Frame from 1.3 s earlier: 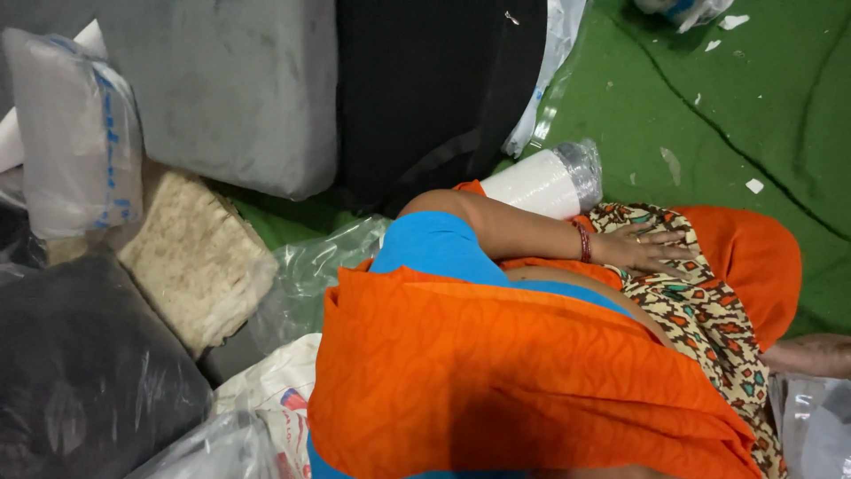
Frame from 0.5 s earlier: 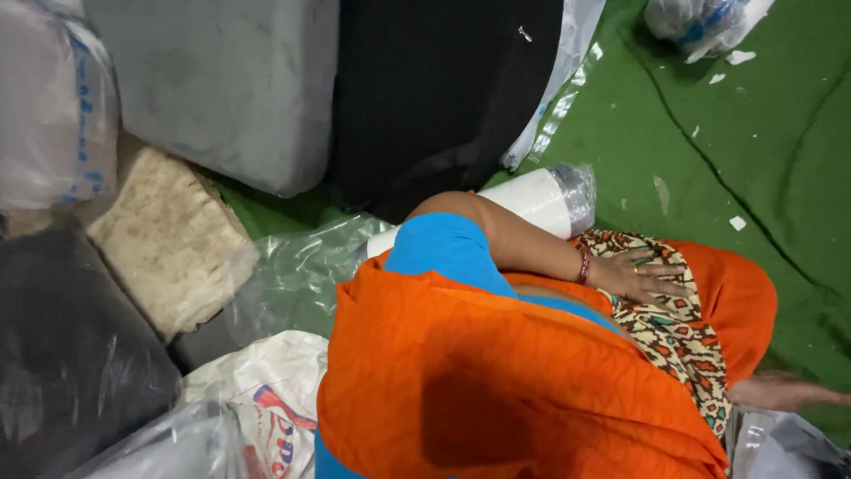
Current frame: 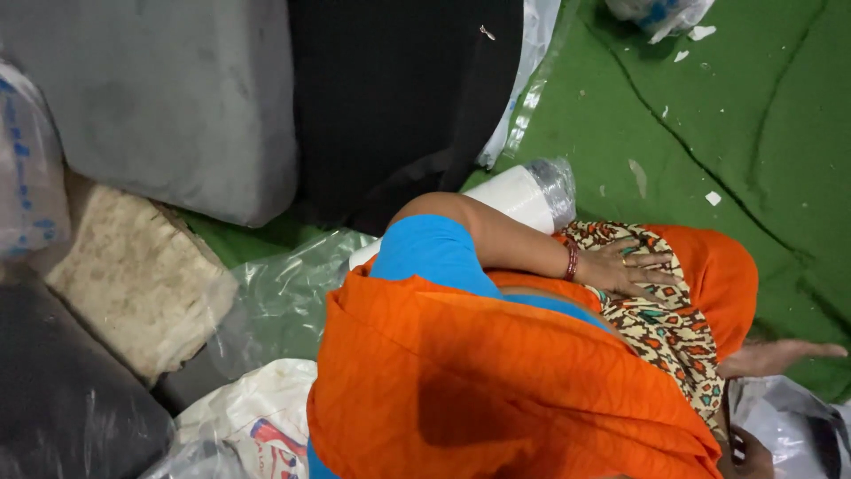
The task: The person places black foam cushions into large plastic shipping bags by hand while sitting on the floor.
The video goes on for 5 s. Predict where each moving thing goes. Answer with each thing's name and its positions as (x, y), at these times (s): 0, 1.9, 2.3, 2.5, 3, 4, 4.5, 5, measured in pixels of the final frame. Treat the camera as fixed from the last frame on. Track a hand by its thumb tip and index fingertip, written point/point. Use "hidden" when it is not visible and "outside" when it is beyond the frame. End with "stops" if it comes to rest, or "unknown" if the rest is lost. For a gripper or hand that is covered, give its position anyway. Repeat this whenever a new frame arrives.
grey plastic shipping bag: (795, 426) (795, 426) (795, 426) (795, 426) outside outside outside outside
left hand: (626, 298)/(661, 310) (620, 333)/(677, 348) (625, 334)/(668, 340) (628, 340)/(669, 345) (623, 343)/(662, 344) (665, 349)/(698, 349) outside outside

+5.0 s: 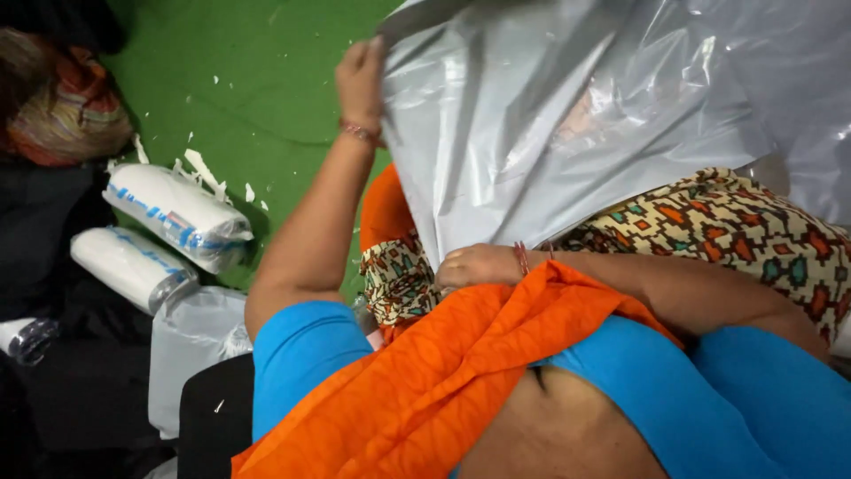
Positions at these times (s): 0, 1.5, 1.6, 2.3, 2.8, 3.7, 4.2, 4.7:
grey plastic shipping bag: (572, 126) (469, 134) (473, 128) (419, 141) (460, 121) (456, 117) (437, 120) (422, 102)
left hand: (382, 46)/(384, 63) (285, 137)/(292, 136) (289, 140)/(284, 139) (422, 212)/(415, 182) (426, 212)/(422, 183) (421, 239)/(420, 208) stops
right hand: (460, 299)/(449, 288) (639, 58)/(646, 50) (634, 72)/(643, 64) (510, 99)/(498, 101) (601, 88)/(616, 67) outside unknown

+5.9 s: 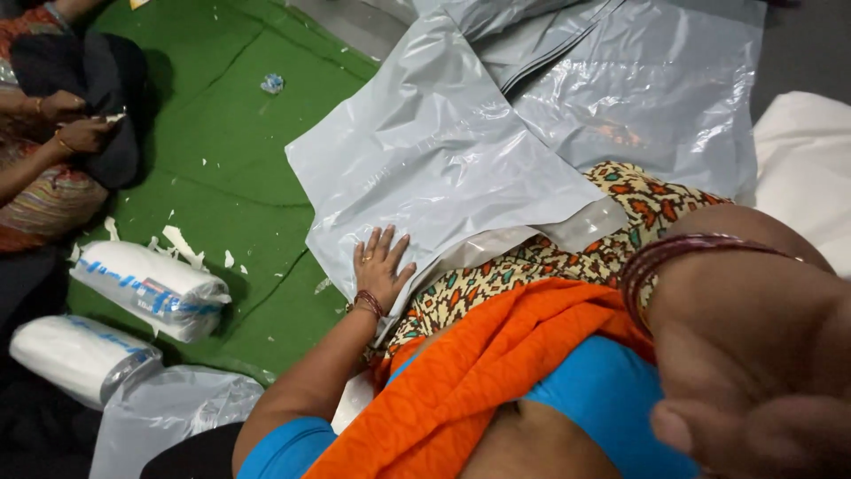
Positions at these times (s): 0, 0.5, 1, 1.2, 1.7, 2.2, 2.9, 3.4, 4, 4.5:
right hand: (550, 246)/(544, 228) (533, 178)/(536, 169) (587, 121)/(588, 112) (578, 134)/(577, 122) (572, 150)/(572, 138) (566, 161)/(569, 150) (564, 166)/(565, 154) stops

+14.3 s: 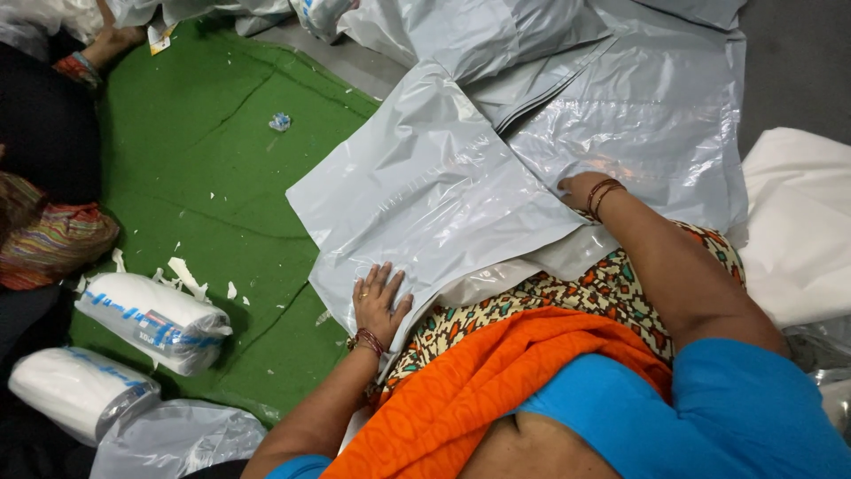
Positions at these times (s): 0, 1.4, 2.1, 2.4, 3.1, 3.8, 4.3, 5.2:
left hand: (410, 297)/(402, 272) (410, 299)/(402, 275) (410, 299)/(401, 274) (410, 299)/(402, 274) (406, 298)/(397, 274) (415, 337)/(408, 305) (411, 343)/(405, 313) (408, 343)/(404, 314)
right hand: (567, 198)/(559, 188) (568, 166)/(568, 166) (561, 172)/(567, 172) (562, 174)/(567, 172) (556, 183)/(562, 179) (564, 181)/(569, 176) (570, 188)/(571, 181) (573, 167)/(570, 167)

